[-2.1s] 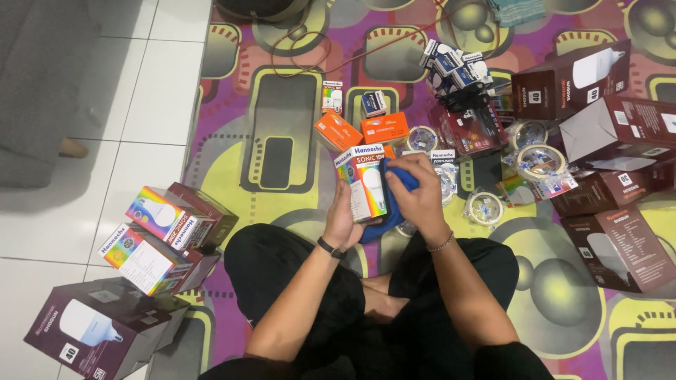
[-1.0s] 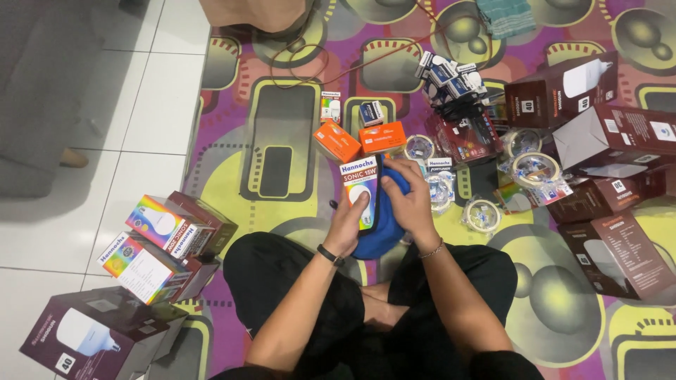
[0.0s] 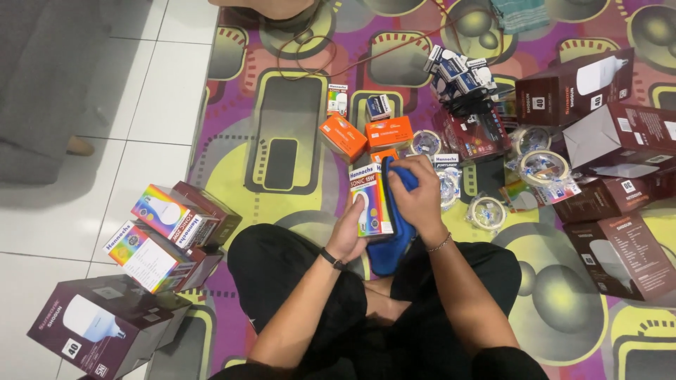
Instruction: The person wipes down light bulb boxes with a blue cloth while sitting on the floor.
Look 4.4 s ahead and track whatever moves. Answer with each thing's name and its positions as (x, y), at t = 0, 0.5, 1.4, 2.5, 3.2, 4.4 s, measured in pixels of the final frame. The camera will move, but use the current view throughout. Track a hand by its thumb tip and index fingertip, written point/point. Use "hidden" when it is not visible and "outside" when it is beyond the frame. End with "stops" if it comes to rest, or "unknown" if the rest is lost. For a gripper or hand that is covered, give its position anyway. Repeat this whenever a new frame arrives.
blue cloth: (397, 224) (393, 232) (401, 219) (392, 235) (395, 233) (407, 243)
left hand: (359, 198)/(361, 183) (360, 196)/(367, 191) (363, 190)/(357, 170) (374, 187)/(351, 159) (369, 197)/(363, 176) (365, 197)/(370, 185)
right hand: (392, 172)/(392, 165) (390, 177)/(390, 170) (402, 180)/(401, 174) (387, 193)/(386, 184) (398, 171)/(400, 162) (402, 187)/(404, 177)

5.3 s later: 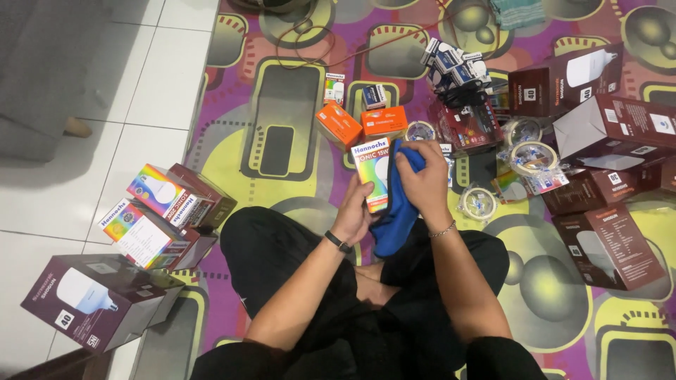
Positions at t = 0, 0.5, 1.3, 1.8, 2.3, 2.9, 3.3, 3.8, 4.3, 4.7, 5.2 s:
blue cloth: (397, 209) (400, 212) (382, 223) (387, 227) (346, 222) (238, 221) (192, 219) (199, 214) (206, 210) (279, 184) (427, 193)
rainbow Hannochs 15W bulb box: (373, 175) (380, 181) (361, 173) (363, 171) (321, 170) (198, 194) (152, 197) (162, 194) (151, 201) (149, 208) (149, 208)
left hand: (372, 183)/(368, 169) (379, 187)/(365, 164) (369, 172)/(351, 156) (366, 177)/(353, 159) (318, 173)/(304, 160) (180, 208)/(161, 201) (137, 211)/(112, 211) (151, 205)/(129, 205) (142, 208)/(111, 205) (250, 170)/(238, 156) (418, 167)/(419, 151)
right hand: (399, 156)/(401, 146) (404, 154)/(404, 146) (382, 180)/(382, 167) (388, 180)/(387, 169) (332, 179)/(329, 167) (198, 181)/(193, 179) (150, 184)/(147, 181) (160, 181)/(158, 179) (179, 166)/(177, 165) (281, 140)/(277, 139) (452, 154)/(450, 151)

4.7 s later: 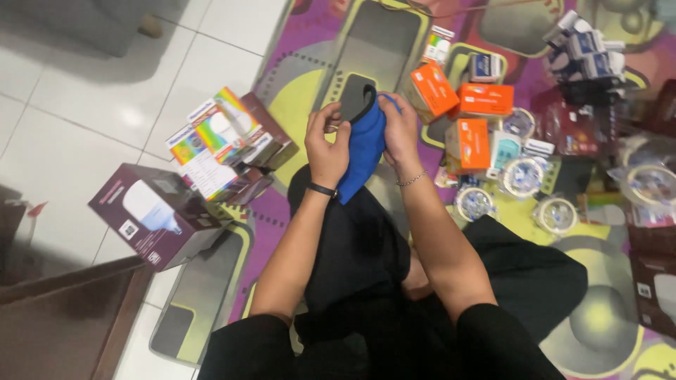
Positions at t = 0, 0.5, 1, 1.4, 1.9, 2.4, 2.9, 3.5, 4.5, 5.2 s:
blue cloth: (364, 146) (524, 196) (610, 248) (625, 247) (619, 245) (633, 248) (520, 212) (482, 178) (489, 173) (486, 179)
rainbow Hannochs 20W bulb box: (634, 210) (634, 210) (634, 210) (634, 210) (640, 212) (588, 218) (482, 204) (460, 203) (467, 179) (455, 200)
round lamp fitting in plastic wrap: (653, 186) (653, 186) (653, 186) (653, 186) (635, 182) (582, 171) stops
left hand: (345, 123)/(338, 105) (529, 166)/(536, 148) (628, 223)/(623, 217) (627, 241)/(603, 188) (647, 236)/(633, 189) (629, 226)/(604, 188) (505, 190)/(469, 152) (477, 194)/(444, 147) (475, 167)/(447, 123) (471, 192)/(445, 146)
right hand: (382, 97)/(376, 94) (572, 160)/(570, 155) outside/(673, 231) outside (675, 230)/outside (659, 213)/(674, 214) (515, 191)/(527, 180) (474, 178)/(479, 169) (479, 178)/(482, 170) (479, 179)/(483, 173)

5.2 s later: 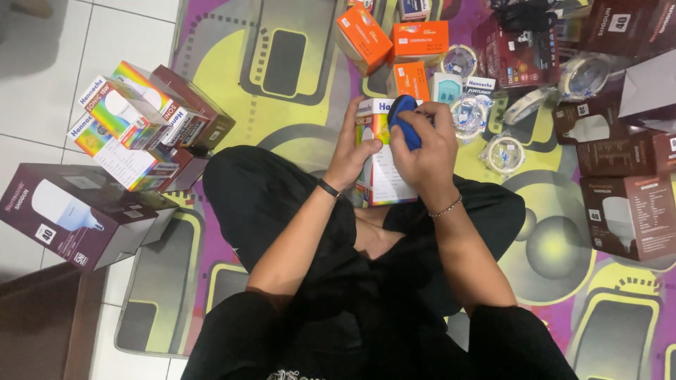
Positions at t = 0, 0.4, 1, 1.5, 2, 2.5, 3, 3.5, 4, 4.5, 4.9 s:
blue cloth: (405, 122) (412, 124) (406, 136) (433, 123) (429, 158) (423, 134) (402, 141) (392, 139) (404, 154) (417, 174) (409, 175)
rainbow Hannochs 20W bulb box: (382, 151) (392, 161) (385, 153) (393, 146) (402, 137) (399, 133) (384, 144) (392, 127) (390, 131) (390, 137) (373, 129)
left hand: (389, 139)/(364, 94) (398, 149)/(376, 105) (392, 150)/(370, 107) (400, 153)/(381, 97) (397, 172)/(396, 105) (397, 161)/(392, 102) (385, 166)/(385, 113) (381, 150)/(377, 107) (381, 165)/(374, 108) (373, 175)/(370, 111) (363, 172)/(351, 98)
right hand: (397, 124)/(400, 117) (404, 125)/(409, 118) (397, 140)/(401, 131) (426, 121)/(428, 114) (425, 120)/(427, 118) (416, 107)/(418, 103) (392, 131)/(395, 125) (384, 140)/(383, 135) (398, 137)/(399, 132) (435, 120)/(432, 118) (418, 115)/(415, 111)

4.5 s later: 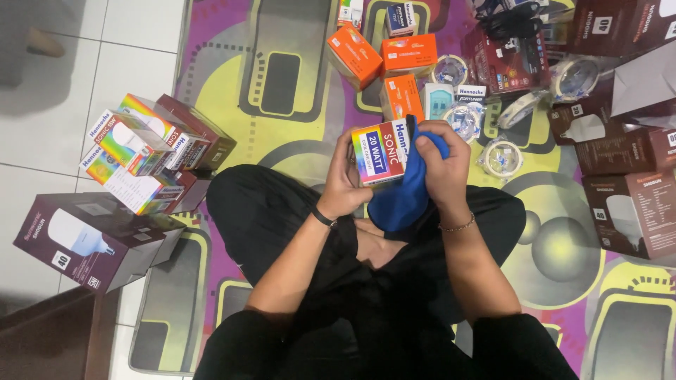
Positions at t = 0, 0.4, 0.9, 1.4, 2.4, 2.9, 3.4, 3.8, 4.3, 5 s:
blue cloth: (407, 188) (400, 188) (396, 183) (387, 190) (388, 195) (387, 201) (386, 198) (408, 181) (389, 209) (416, 220)
rainbow Hannochs 20W bulb box: (380, 152) (363, 146) (353, 146) (349, 146) (350, 148) (341, 147) (362, 127) (369, 142) (358, 162) (385, 182)
left hand: (366, 189)/(358, 128) (356, 187)/(339, 118) (350, 180)/(332, 115) (344, 184)/(338, 126) (340, 181)/(340, 130) (327, 169)/(331, 127) (339, 130)/(329, 107) (372, 157)/(355, 110) (356, 172)/(358, 144) (381, 183)/(385, 153)
right hand: (420, 135)/(417, 133) (404, 131)/(401, 127) (398, 136)/(398, 130) (397, 136)/(397, 132) (394, 149)/(394, 144) (384, 161)/(385, 156) (408, 136)/(409, 131) (423, 124)/(442, 119) (392, 171)/(396, 145) (422, 158)/(429, 145)

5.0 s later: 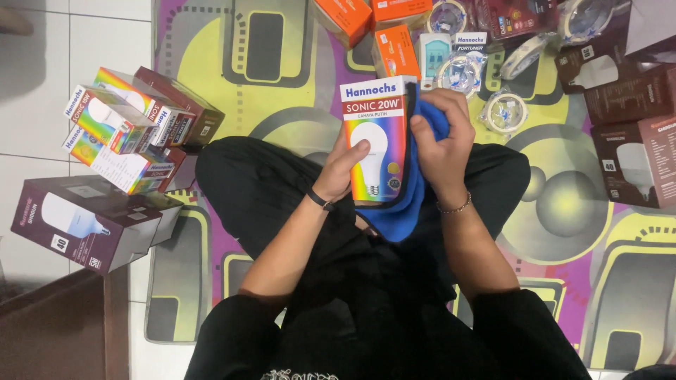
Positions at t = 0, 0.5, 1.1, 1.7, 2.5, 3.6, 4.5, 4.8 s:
blue cloth: (410, 179) (408, 183) (424, 183) (408, 181) (401, 188) (419, 163) (418, 161) (407, 185)
left hand: (370, 142)/(374, 110) (370, 139)/(376, 116) (376, 134)/(388, 123) (371, 127)/(371, 107) (345, 121)/(362, 116) (364, 133)/(376, 120) (355, 124)/(371, 115) (356, 131)/(356, 107)
right hand: (413, 111)/(421, 96) (410, 120)/(423, 100) (415, 116)/(419, 100) (403, 127)/(406, 111) (390, 133)/(393, 117) (420, 109)/(421, 97) (416, 112)/(417, 101) (393, 142)/(396, 129)

